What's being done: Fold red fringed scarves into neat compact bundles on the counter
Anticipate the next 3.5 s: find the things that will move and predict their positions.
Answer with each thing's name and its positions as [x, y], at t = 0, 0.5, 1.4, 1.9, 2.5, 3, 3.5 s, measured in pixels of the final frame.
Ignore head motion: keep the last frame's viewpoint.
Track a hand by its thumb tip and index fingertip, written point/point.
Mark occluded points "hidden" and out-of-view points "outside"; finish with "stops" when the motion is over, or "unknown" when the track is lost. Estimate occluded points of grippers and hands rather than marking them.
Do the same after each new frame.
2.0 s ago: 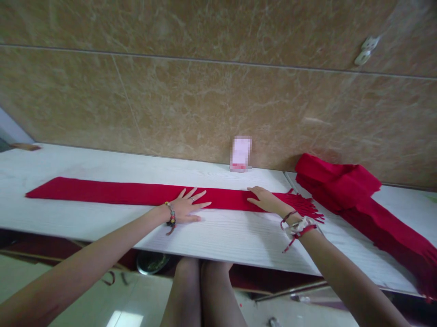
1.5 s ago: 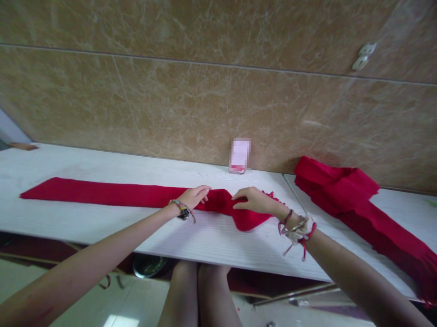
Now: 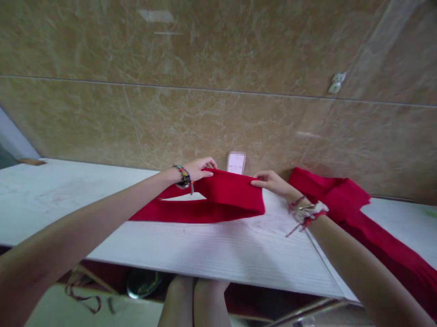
red fringed scarf: [218, 195] [223, 207] [193, 208] [191, 204] [172, 200] [165, 199] [172, 200]
left hand: [212, 175]/[215, 172] [175, 177]/[175, 176] unknown
right hand: [249, 184]/[249, 188] [231, 199]/[228, 192] [277, 201]/[278, 200] [261, 205]/[260, 198] [246, 217]/[243, 219] [253, 216]/[249, 217] [254, 219]/[249, 221]

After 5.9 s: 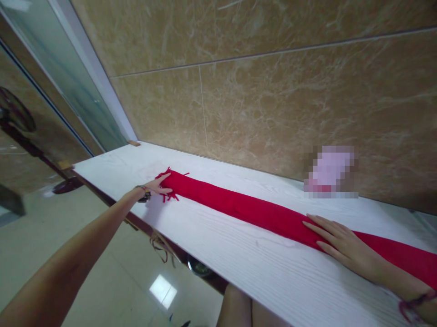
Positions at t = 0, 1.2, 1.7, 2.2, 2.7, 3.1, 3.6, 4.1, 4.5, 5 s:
red fringed scarf: hidden [243, 206] [243, 206] [243, 206] [244, 209] [271, 218] [340, 232] [388, 250] stops
right hand: [314, 244]/[300, 223] [315, 244]/[302, 224] [238, 221]/[231, 206] [296, 217]/[290, 204] outside/[430, 262] outside outside [351, 248]/[335, 225] [399, 268]/[378, 241] outside

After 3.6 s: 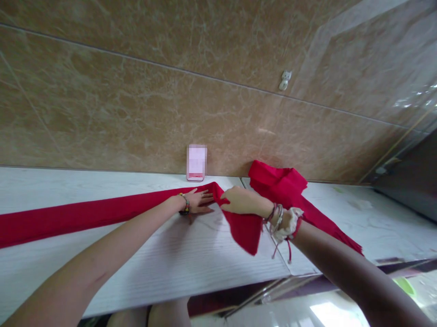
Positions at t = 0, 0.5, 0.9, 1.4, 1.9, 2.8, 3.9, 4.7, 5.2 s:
red fringed scarf: [140, 204] [142, 204] [142, 204] [142, 204] [153, 208] [150, 205] [164, 199] stops
left hand: [208, 210]/[215, 201] [167, 211]/[172, 198] [190, 207]/[195, 198] [218, 256]/[217, 238] [216, 260]/[211, 252] [205, 263]/[211, 260] [105, 215]/[116, 197] [146, 207]/[151, 204] [118, 207]/[140, 205]
right hand: [222, 205]/[225, 207] [200, 213]/[195, 201] [221, 213]/[216, 201] [239, 223]/[232, 219] [227, 232]/[222, 236] [232, 237]/[231, 243] [151, 213]/[144, 201] [201, 203]/[192, 201] [207, 202]/[197, 201]

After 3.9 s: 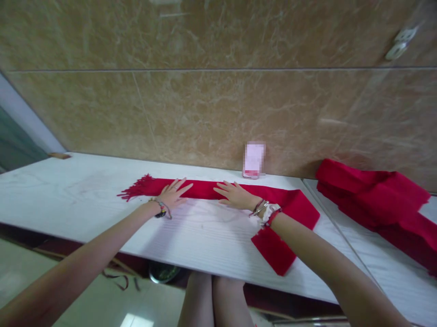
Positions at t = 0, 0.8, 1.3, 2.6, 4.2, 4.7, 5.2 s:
red fringed scarf: [229, 192] [229, 192] [230, 192] [235, 192] [260, 218] [266, 214] [263, 207]
left hand: [188, 197]/[193, 185] [213, 196]/[215, 194] [195, 193]/[207, 193] [151, 187]/[150, 177] [272, 210]/[274, 206] unknown
right hand: [219, 202]/[213, 190] [262, 200]/[251, 197] [269, 201]/[257, 197] [195, 198]/[194, 188] [286, 222]/[283, 225] [284, 205]/[287, 204] [303, 223]/[298, 220]

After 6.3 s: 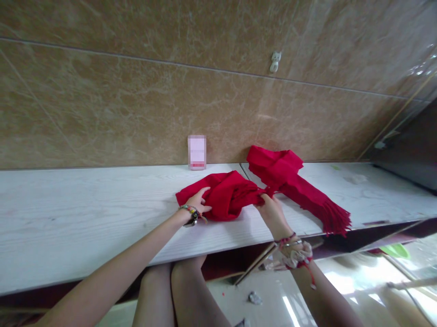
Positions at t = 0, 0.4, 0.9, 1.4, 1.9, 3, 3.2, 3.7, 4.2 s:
red fringed scarf: [224, 194] [224, 202] [199, 192] [189, 194] [198, 196] [197, 199] [195, 198] [199, 192] [196, 191]
left hand: [211, 210]/[210, 190] [194, 195]/[192, 183] [170, 175]/[167, 179] [158, 186]/[161, 181] [173, 206]/[179, 189] [171, 196]/[166, 185] [169, 192]/[163, 183] [166, 186]/[159, 176] [181, 211]/[188, 202]
right hand: [257, 194]/[254, 195] [264, 211]/[261, 195] [232, 193]/[225, 191] [212, 203]/[206, 203] [232, 210]/[223, 203] [214, 188]/[210, 181] [206, 174]/[206, 174] [210, 172]/[210, 165] [204, 196]/[201, 190]

